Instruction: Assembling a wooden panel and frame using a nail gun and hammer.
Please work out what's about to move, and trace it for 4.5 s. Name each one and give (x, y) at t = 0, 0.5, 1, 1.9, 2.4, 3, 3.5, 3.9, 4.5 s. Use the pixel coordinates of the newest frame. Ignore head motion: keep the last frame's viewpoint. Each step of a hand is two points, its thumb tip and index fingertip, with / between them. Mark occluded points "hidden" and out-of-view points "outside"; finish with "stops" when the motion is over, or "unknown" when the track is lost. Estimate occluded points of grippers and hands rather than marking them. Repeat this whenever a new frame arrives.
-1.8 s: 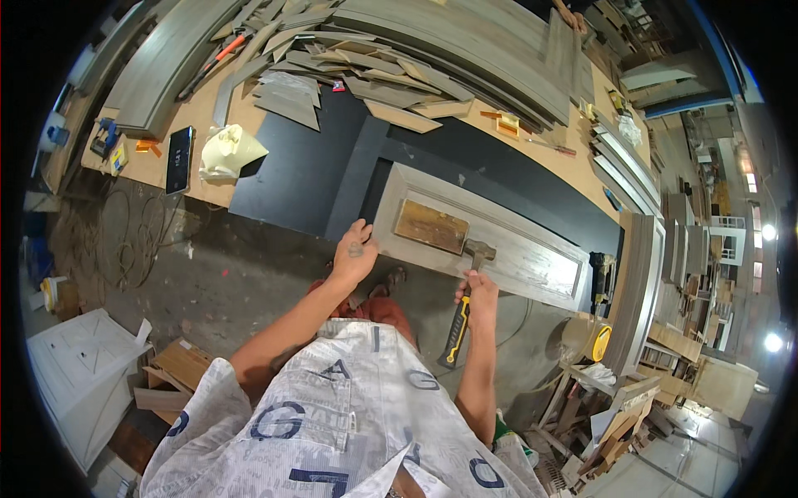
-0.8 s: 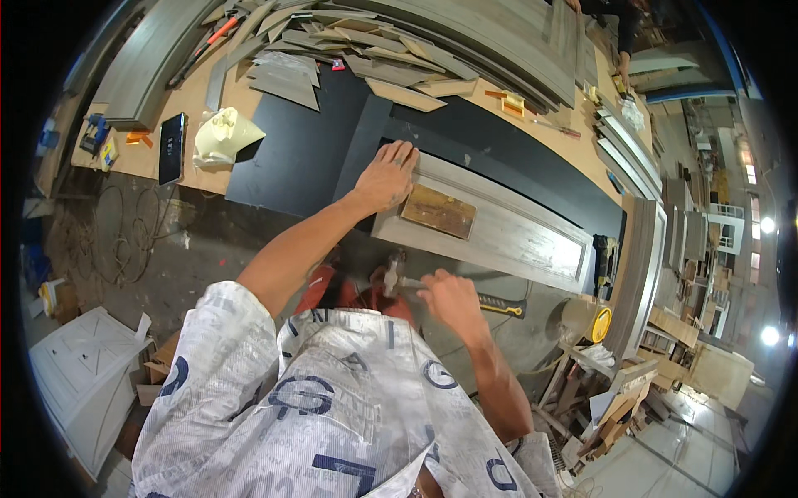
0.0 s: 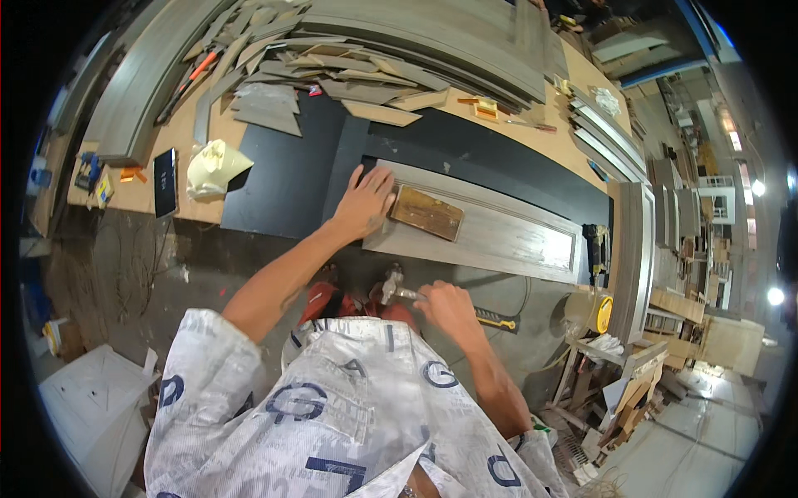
hammer with yellow and black handle: (451, 308) (502, 283) (510, 163) (508, 163) (508, 163) (508, 163) (511, 165) (502, 157) (562, 191)
grey framed wooden panel: (480, 227) (481, 225) (486, 230) (473, 246) (468, 243) (490, 221) (517, 233) (505, 231) (520, 222)
brown rectangular wooden block: (426, 213) (426, 213) (424, 217) (453, 122) stops
left hand: (390, 203)/(392, 178) (377, 257)/(386, 233) (421, 240)/(436, 200) (404, 220)/(396, 192) (379, 206)/(360, 195) (427, 166)/(378, 162) (436, 202)/(410, 196) (452, 197)/(426, 183) (452, 181)/(439, 177)
right hand: (419, 304)/(427, 298) (489, 272)/(495, 267) (494, 171)/(493, 162) (497, 231)/(505, 211) (548, 212)/(568, 206) (620, 241)/(614, 246) (512, 174)/(511, 152) (498, 161)/(499, 152) (547, 195)/(544, 186)

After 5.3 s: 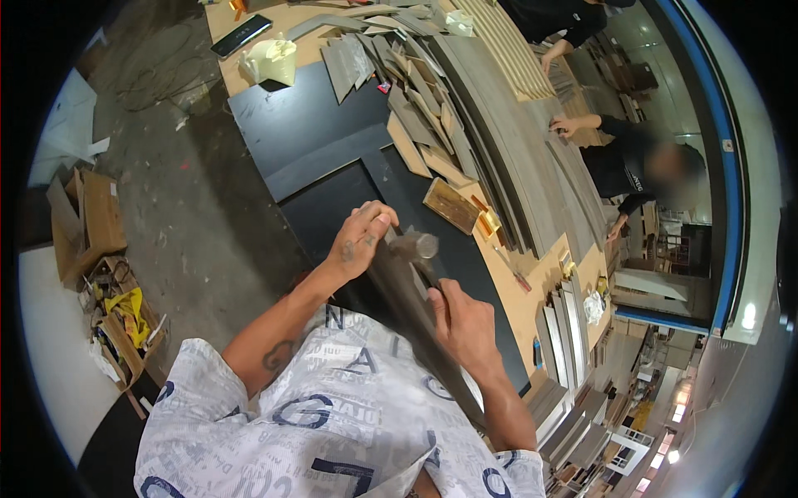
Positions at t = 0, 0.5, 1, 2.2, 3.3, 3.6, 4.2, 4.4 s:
hammer with yellow and black handle: (439, 293) (440, 299) (481, 293) hidden (464, 286) stops
grey framed wooden panel: (418, 317) (413, 313) (417, 315) (483, 437) (485, 437) (511, 439) (506, 450) (506, 450)
left hand: (386, 215)/(392, 223) (385, 214)/(390, 223) (404, 254)/(385, 206) (547, 295)/(539, 269) (518, 426)/(519, 405) (518, 435)/(519, 423) (435, 152)/(452, 138) (437, 151)/(455, 145)
right hand: (431, 295)/(441, 296) (436, 303)/(447, 306) (475, 288)/(477, 281) outside outside outside (517, 332)/(530, 328) (539, 311)/(555, 301)

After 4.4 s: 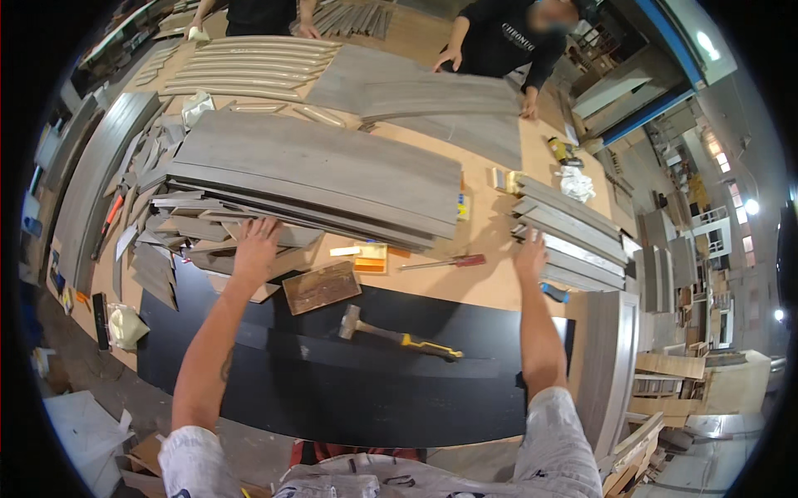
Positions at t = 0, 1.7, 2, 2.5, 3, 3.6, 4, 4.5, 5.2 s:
long mitred wooden strip: hidden outside outside (500, 485) (415, 462) (402, 465) (400, 467) (408, 465) (413, 461)
short mitred wooden piece: hidden (417, 441) (417, 441) (416, 429) (434, 419) (423, 413) (419, 411) (425, 412) (426, 420)
left hand: (273, 247)/(280, 223) outside/(487, 487) (459, 488)/(467, 475) (375, 434)/(391, 432) (400, 424)/(417, 403) (414, 418)/(413, 403) (412, 418)/(411, 403) (416, 417)/(416, 403) (420, 413)/(419, 401)
right hand: (523, 249)/(529, 226) outside/(694, 487) (563, 489)/(578, 479) (487, 488)/(511, 470) (405, 484)/(430, 463) (403, 491)/(419, 469) (402, 493)/(420, 471) (407, 490)/(424, 469) (407, 488)/(429, 465)

